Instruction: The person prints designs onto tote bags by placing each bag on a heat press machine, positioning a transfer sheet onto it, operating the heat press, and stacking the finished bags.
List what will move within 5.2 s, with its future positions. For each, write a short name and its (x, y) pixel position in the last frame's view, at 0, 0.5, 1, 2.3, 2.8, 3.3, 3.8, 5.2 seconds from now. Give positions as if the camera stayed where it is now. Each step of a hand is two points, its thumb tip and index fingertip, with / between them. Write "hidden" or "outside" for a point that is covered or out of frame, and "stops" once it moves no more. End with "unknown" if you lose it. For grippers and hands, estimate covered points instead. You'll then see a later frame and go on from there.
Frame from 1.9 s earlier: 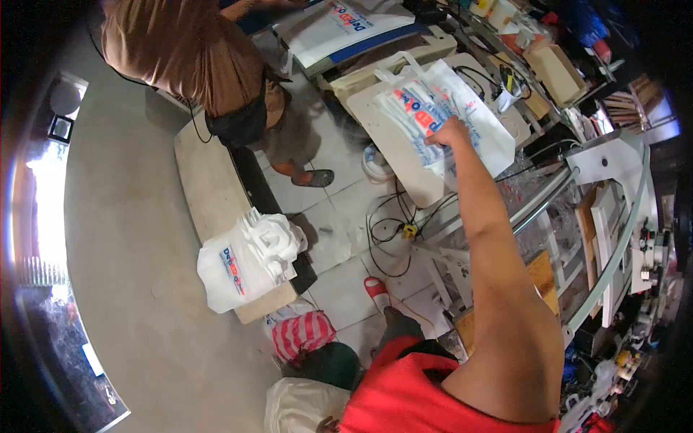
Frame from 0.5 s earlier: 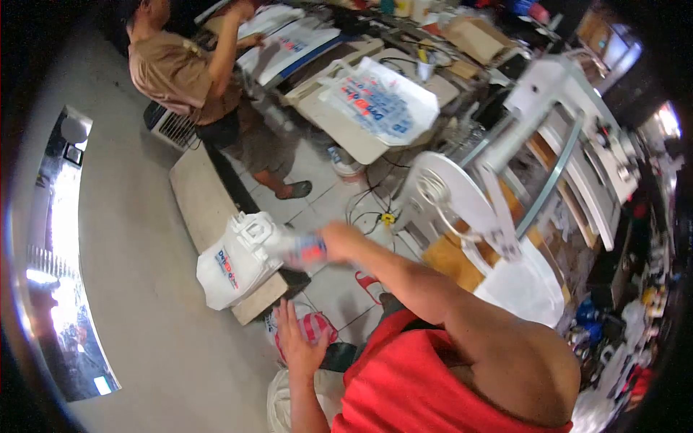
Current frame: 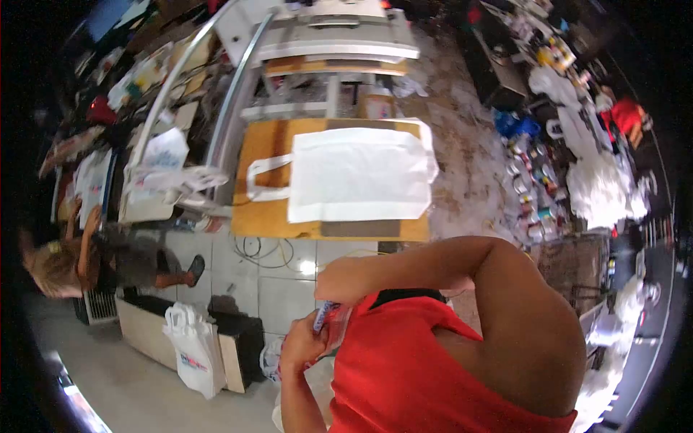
stack of printed transfer sheets: (330, 322) (463, 175) (481, 148) (386, 100) (377, 115) (382, 108) stops
left hand: (325, 324)/(325, 316) (461, 186)/(457, 182) (485, 154)/(474, 157) (491, 178)/(489, 182) (493, 162)/(492, 165) (475, 168)/(473, 171) (433, 175)/(428, 190) (436, 129)/(431, 131)
right hand: (346, 297)/(334, 294) (479, 191)/(464, 173) (488, 148)/(477, 146) (388, 86)/(380, 90) (380, 110)/(369, 115) (407, 113)/(403, 110) (408, 127)/(404, 119) (438, 100)/(426, 102)

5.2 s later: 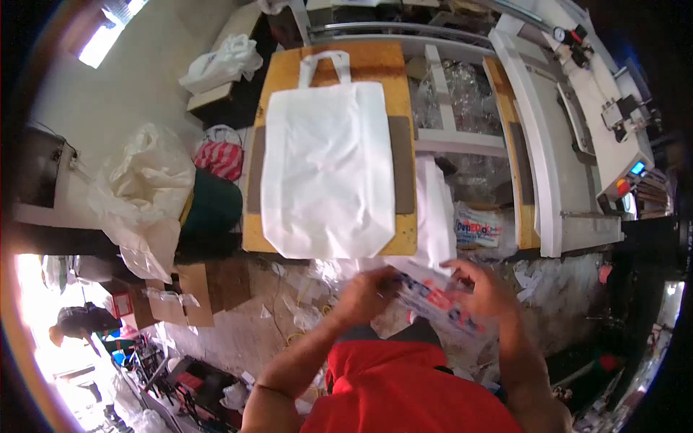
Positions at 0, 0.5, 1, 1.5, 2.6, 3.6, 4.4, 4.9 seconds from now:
printed transfer sheet: (435, 298) (321, 161) (319, 160) (318, 159) (320, 157) (317, 158) (317, 158) hidden
sliding heat press head: (590, 141) (590, 141) (590, 141) (590, 141) (590, 141) (593, 129) (499, 100) (362, 93)
left hand: (396, 281)/(395, 273) (272, 164)/(263, 156) (263, 172)/(258, 164) (274, 181)/(273, 167) (274, 181)/(269, 165) (272, 181)/(268, 165) (271, 181)/(266, 164) (237, 186)/(235, 175)
right hand: (452, 289)/(446, 265) (386, 165)/(396, 155) (386, 179)/(394, 172) (357, 184)/(362, 165) (359, 183)/(365, 162) (601, 198)/(615, 194) (494, 199)/(512, 204) (330, 213)/(344, 201)

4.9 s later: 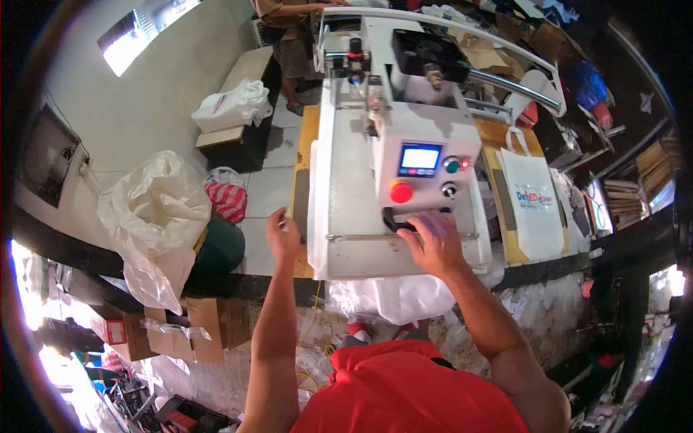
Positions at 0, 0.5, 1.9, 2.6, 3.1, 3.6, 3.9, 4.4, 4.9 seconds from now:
sliding heat press head: (406, 152) (357, 156) stops
white tote bag with printed logo: (534, 202) (534, 202) (550, 209) (541, 209) (532, 207) (532, 207) (532, 207) (532, 207) hidden
white tote bag: (401, 297) (401, 297) (401, 297) (401, 297) (409, 263) (425, 265) (474, 307) (609, 159) (523, 206)
left hand: (286, 218)/(284, 208) (297, 347)/(295, 346) (519, 241)/(512, 234) (522, 242)/(516, 238) (422, 377)/(415, 375) (400, 365)/(388, 365) (462, 316)/(435, 305) (621, 173)/(625, 164) (522, 219)/(519, 207)
right hand: (402, 230)/(411, 221) (445, 249)/(445, 226) (557, 233)/(557, 230) (559, 232)/(559, 230) (461, 279)/(467, 271) (464, 271)/(464, 265) (537, 271)/(531, 249) (652, 194)/(654, 185) (560, 219)/(561, 212)

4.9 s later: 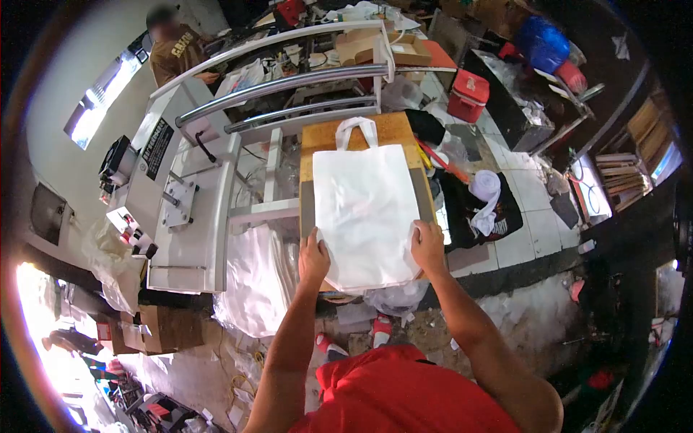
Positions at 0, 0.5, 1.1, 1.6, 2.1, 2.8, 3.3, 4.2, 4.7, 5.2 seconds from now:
printed transfer sheet: hidden hidden hidden hidden (329, 277) (332, 331) (359, 227) (365, 204) stops
left hand: (321, 239)/(315, 224) (318, 250)/(314, 244) (287, 337)/(285, 335) (293, 418)/(291, 415) (300, 370)/(298, 366) (309, 334)/(301, 321) (321, 231)/(315, 221) (331, 230)/(327, 217) (331, 230)/(328, 217) (284, 245)/(277, 231)
right hand: (416, 229)/(417, 218) (416, 240)/(423, 232) (388, 291)/(392, 282) (332, 273)/(332, 264) (334, 269)/(332, 265) (336, 324)/(335, 318) (432, 225)/(440, 213) (401, 222)/(403, 210) stops

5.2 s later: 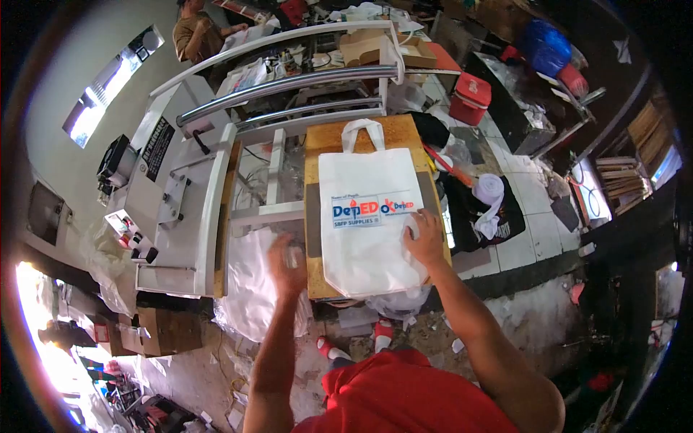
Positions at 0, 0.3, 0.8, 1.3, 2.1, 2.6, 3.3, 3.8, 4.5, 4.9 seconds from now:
sliding heat press head: (155, 195) (155, 195) (154, 197) (178, 199) (321, 179) (349, 176) (364, 171) stops
white tote bag: (251, 284) (251, 284) (251, 284) (251, 284) (251, 284) (251, 284) (274, 287) (251, 364) (88, 205) (193, 242)
left hand: (290, 250)/(283, 236) (155, 270)/(138, 263) (153, 257)/(146, 249) (182, 257)/(176, 252) (326, 266)/(324, 251) (238, 311)/(234, 308) (235, 302)/(225, 297) (209, 358)/(198, 332) (65, 244)/(58, 240) (159, 253)/(157, 242)
right hand: (409, 227)/(414, 211) (409, 226)/(417, 209) (410, 226)/(420, 207) (410, 228)/(421, 209) (330, 270)/(328, 246) (349, 243)/(368, 242) (373, 241)/(390, 226) (290, 363)/(293, 351) (86, 244)/(78, 234) (198, 255)/(198, 245)

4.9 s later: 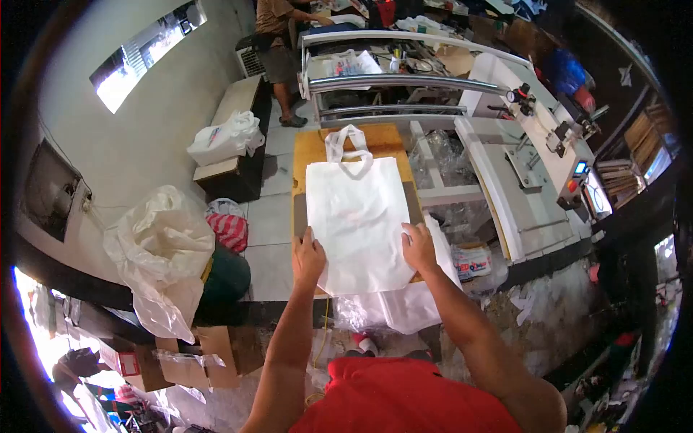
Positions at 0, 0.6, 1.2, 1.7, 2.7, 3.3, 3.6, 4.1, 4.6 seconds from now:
printed transfer sheet: hidden hidden hidden (466, 260) (478, 284) (356, 212) stops
left hand: (315, 240)/(309, 226) (313, 241)/(307, 230) (280, 323)/(274, 321) (349, 373)/(344, 370) (448, 289)/(445, 272) (323, 216)/(314, 209) (321, 228)/(316, 216) stops
right hand: (404, 233)/(404, 222) (402, 231)/(405, 219) (474, 270)/(477, 265) (466, 263)/(462, 253) (481, 269)/(478, 266) (393, 215)/(394, 202) (387, 222)/(388, 209) stops

